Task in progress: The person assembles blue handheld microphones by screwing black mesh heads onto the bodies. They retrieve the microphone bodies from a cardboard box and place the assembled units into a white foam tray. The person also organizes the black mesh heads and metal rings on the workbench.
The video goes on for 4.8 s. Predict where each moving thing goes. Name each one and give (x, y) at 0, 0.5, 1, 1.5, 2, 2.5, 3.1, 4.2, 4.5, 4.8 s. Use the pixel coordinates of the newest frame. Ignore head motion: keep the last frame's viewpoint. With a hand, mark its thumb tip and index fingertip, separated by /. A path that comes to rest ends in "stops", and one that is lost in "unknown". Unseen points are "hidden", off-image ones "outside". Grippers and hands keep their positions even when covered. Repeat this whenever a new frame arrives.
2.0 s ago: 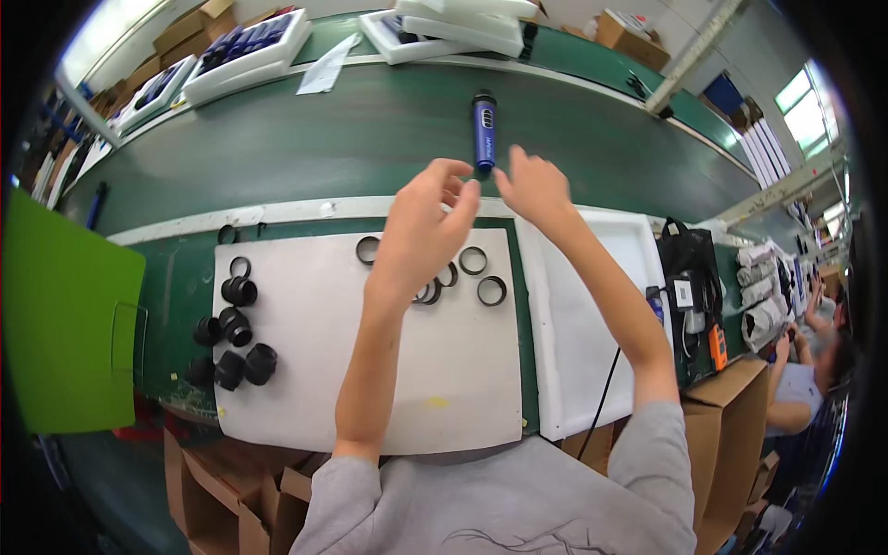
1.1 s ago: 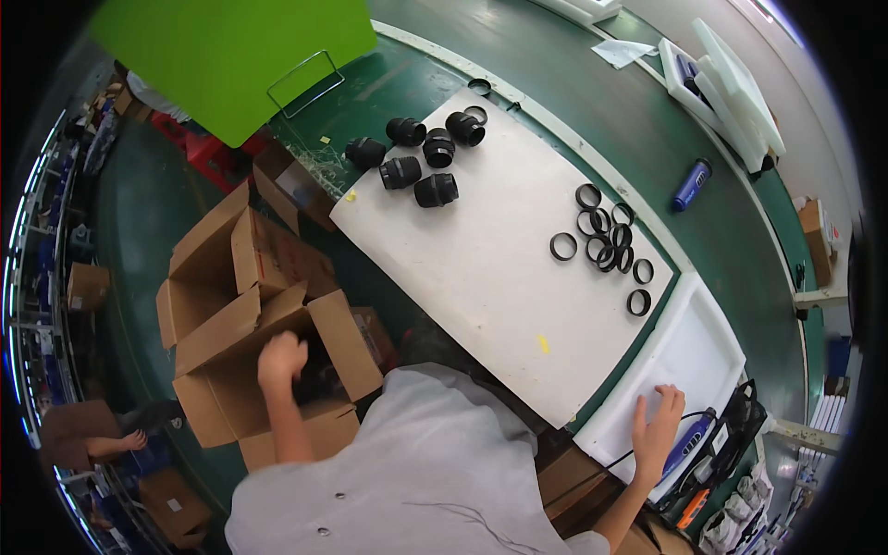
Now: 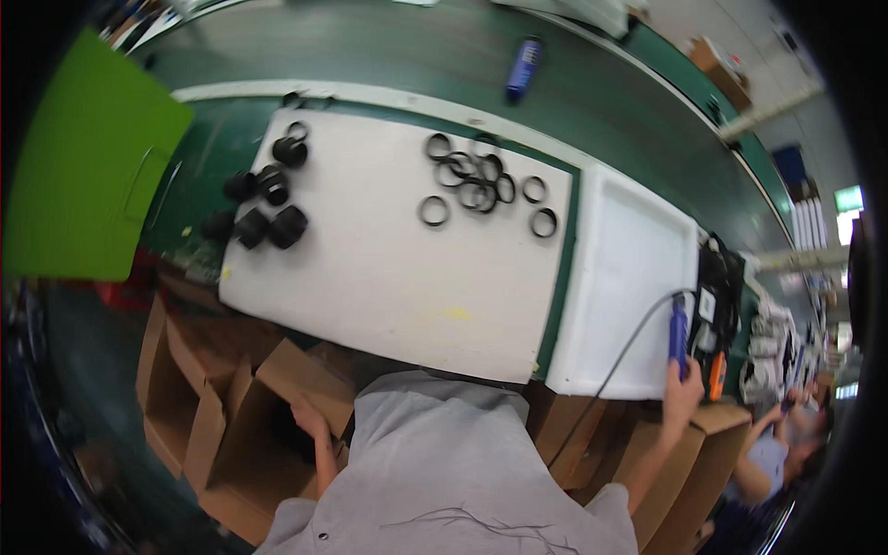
blue microphone body: (679, 336) (629, 343) (359, 340) (347, 336) (349, 324) (208, 226) (209, 204) (392, 214) (343, 242) (404, 294)
black mesh head: (287, 226) (287, 226) (287, 226) (287, 226) (287, 226) (287, 226) (393, 210) hidden hidden (577, 319)
black mesh head: (218, 228) (218, 228) (218, 228) (218, 228) (218, 228) (218, 228) (223, 198) (411, 218) (398, 214) (398, 214)
black metal ring: hidden hidden hidden hidden (516, 238) (506, 243) (506, 243) (508, 242) (511, 243) (535, 273)
left hand: (296, 391)/(299, 397) (354, 344)/(348, 324) (367, 347)/(358, 342) (342, 337)/(322, 333) (352, 330)/(331, 325) (222, 231)/(203, 236) (227, 203)/(210, 223) (396, 232)/(384, 216) (377, 261)/(360, 233) (441, 325)/(432, 300)
right hand: (675, 363)/(684, 358) (624, 405)/(630, 358) (437, 321)/(429, 292) (453, 247)/(447, 193) (465, 293)/(469, 235) (368, 261)/(331, 225) (402, 225)/(416, 190) (507, 259)/(516, 246) (507, 260)/(510, 252) (526, 291)/(534, 257)

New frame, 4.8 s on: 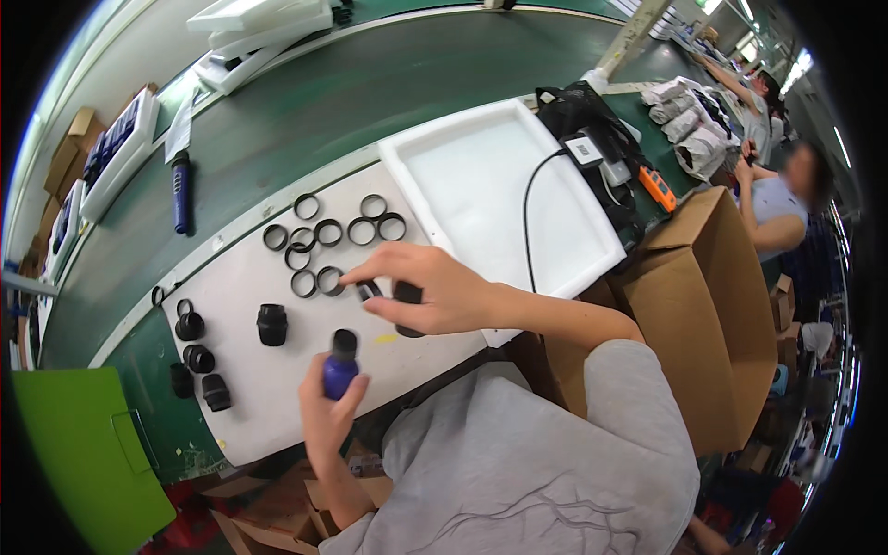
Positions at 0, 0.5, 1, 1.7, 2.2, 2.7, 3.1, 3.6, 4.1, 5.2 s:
blue microphone body: (339, 370) (385, 355) (381, 349) (320, 178) (310, 175) (301, 176) (300, 188) stops
black mesh head: (408, 305) (427, 348) (435, 335) (282, 123) (273, 116) (270, 126) (279, 125) (316, 130) (296, 125) (313, 127)
black metal ring: (368, 291) (406, 347) hidden hidden hidden hidden hidden hidden hidden hidden
left hand: (364, 377)/(345, 364) (415, 358)/(378, 337) (411, 353)/(370, 313) (367, 174)/(318, 148) (347, 167)/(306, 149) (330, 164)/(293, 147) (340, 164)/(299, 142) (345, 168)/(308, 143) (343, 163)/(303, 140) (342, 164)/(307, 149)
right hand: (374, 310)/(359, 280) (415, 349)/(397, 310) (430, 339)/(416, 307) (322, 127)/(312, 87) (312, 106)/(299, 89) (297, 116)/(288, 84) (323, 134)/(304, 89) (319, 122)/(346, 118) (343, 121)/(332, 92) (331, 114)/(339, 102)

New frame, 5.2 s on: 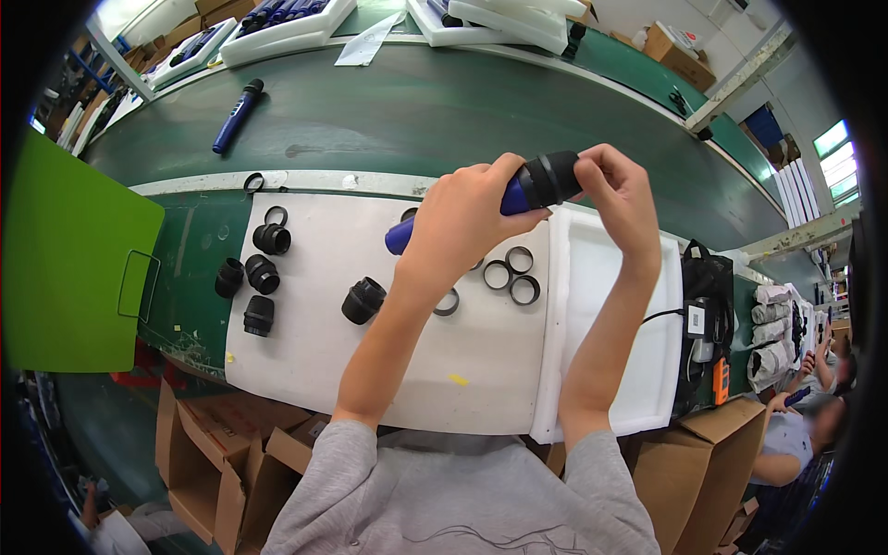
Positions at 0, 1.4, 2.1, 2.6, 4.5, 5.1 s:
blue microphone body: (493, 207) (513, 244) (557, 200) (557, 206) (551, 156) (522, 167)
black mesh head: (554, 178) (590, 192) (593, 181) (590, 186) (550, 124) (503, 127)
left hand: (539, 217)/(514, 176) (562, 253)/(559, 242) (563, 226)/(544, 197) (558, 238)/(546, 212) (317, 263)/(296, 242) (277, 331)/(249, 313)
right hand: (564, 169)/(566, 153) (615, 152)/(601, 122) (600, 126)/(611, 112) (595, 132)/(598, 106) (542, 152)/(564, 158) (388, 307)/(361, 272)

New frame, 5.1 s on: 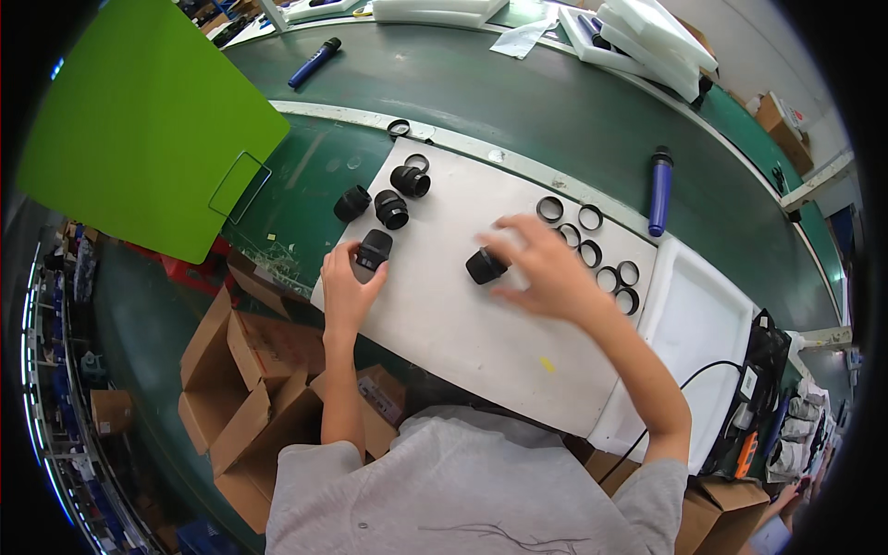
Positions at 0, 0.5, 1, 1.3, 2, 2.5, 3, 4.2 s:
blue microphone body: (659, 194) (659, 194) (643, 160) (656, 163) (580, 112) stops
black mesh head: (662, 155) (662, 155) (641, 140) (649, 137) (587, 83) stops
black mesh head: (486, 265) (507, 187) stops
black mesh head: (373, 250) (463, 175) (471, 179) (470, 176) (476, 180) stops
black mesh head: (352, 203) (352, 203) (352, 203) (352, 203) (352, 203) (352, 203) (352, 203) (415, 240)
black mesh head: (391, 210) (391, 210) (391, 210) (391, 210) (391, 210) (387, 216) (455, 213) (462, 211)
black mesh head: (409, 180) (409, 180) (409, 180) (409, 180) (409, 180) (409, 166) (488, 228) (493, 225)
left hand: (383, 268)/(360, 242) (468, 194)/(463, 156) (484, 193)/(469, 158) (480, 193)/(468, 159) (468, 190)/(483, 145) (404, 220)/(375, 205) (457, 235)/(452, 188) (426, 253)/(401, 206)
right hand: (507, 277)/(497, 235) (501, 196)/(518, 169) (625, 172)/(651, 161) (650, 169)/(669, 175) (596, 161)/(604, 137) (412, 186)/(401, 159) (478, 246)/(489, 212) (710, 464)/(730, 448)

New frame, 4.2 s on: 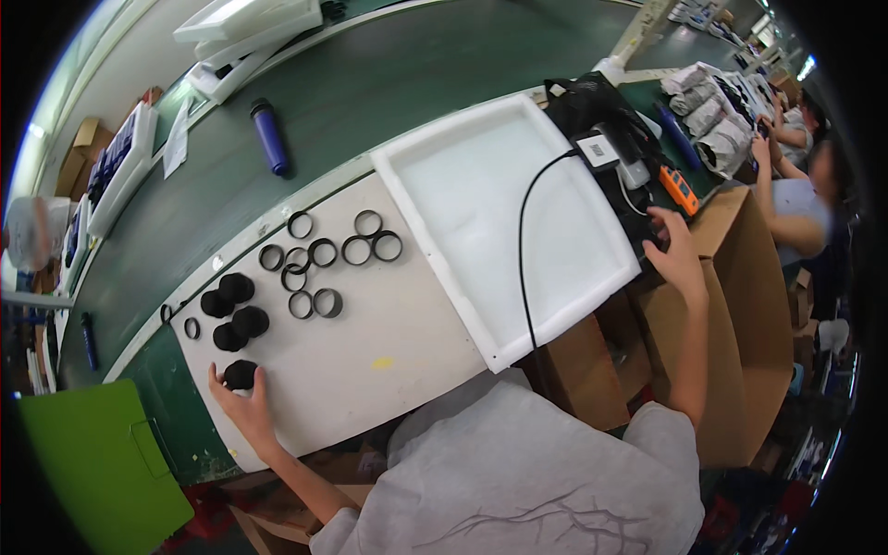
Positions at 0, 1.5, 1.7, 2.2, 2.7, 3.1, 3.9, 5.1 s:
black mesh head: (656, 234) (273, 361) (273, 361) (273, 361) (273, 361) (273, 361) hidden hidden
black metal ring: (166, 314) (159, 312) (185, 323) (198, 326) (291, 377) hidden hidden hidden
black metal ring: (191, 327) (191, 327) (191, 327) (203, 327) (291, 381) hidden hidden hidden
black metal ring: (300, 225) (300, 225) (300, 225) (300, 225) (334, 208) (340, 196) (340, 196) hidden
left hand: (256, 372)/(214, 364) (171, 312)/(167, 315) (195, 322)/(189, 324) (212, 319)/(201, 317) (313, 355)/(291, 346) (350, 296)/(308, 251) (309, 309)/(297, 277) (659, 352)/(684, 322)
right hand: (650, 243)/(652, 212) (420, 302)/(403, 279) (428, 281)/(412, 257) (329, 315)/(291, 264) (350, 273)/(319, 247) (383, 277)/(337, 211) (406, 248)/(379, 225) (701, 327)/(700, 326)

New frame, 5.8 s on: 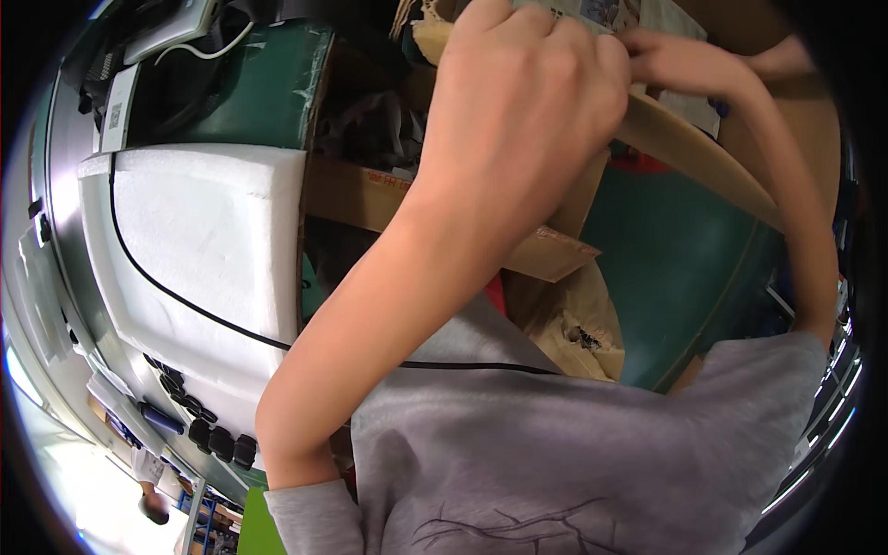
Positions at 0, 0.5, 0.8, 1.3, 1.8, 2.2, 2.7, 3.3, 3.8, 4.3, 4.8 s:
newspaper sheet: (680, 69) (680, 69) (598, 26) (684, 56) (679, 1) stops
bunch of blue microphone bodies: hidden hidden hidden (514, 3) (514, 3) (514, 3) (525, 16) (523, 5) (524, 7) (527, 22) (545, 23)
left hand: (575, 88)/(574, 87) (573, 99)/(577, 85) (571, 110)/(578, 81) (573, 106)/(582, 76) (576, 97)/(581, 67) (573, 106)/(581, 76) (566, 121)/(575, 89) (572, 119)/(578, 91) (570, 120)/(578, 91) (575, 114)/(580, 87) (577, 117)/(581, 90)
right hand: (603, 75)/(595, 75) (536, 51)/(486, 9) (526, 53)/(498, 21) (641, 81)/(649, 77) (573, 48)/(553, 11) (488, 80)/(472, 8) (497, 70)/(467, 5) (510, 72)/(467, 24) (512, 74)/(472, 31) (512, 83)/(488, 38) (526, 85)/(510, 78)

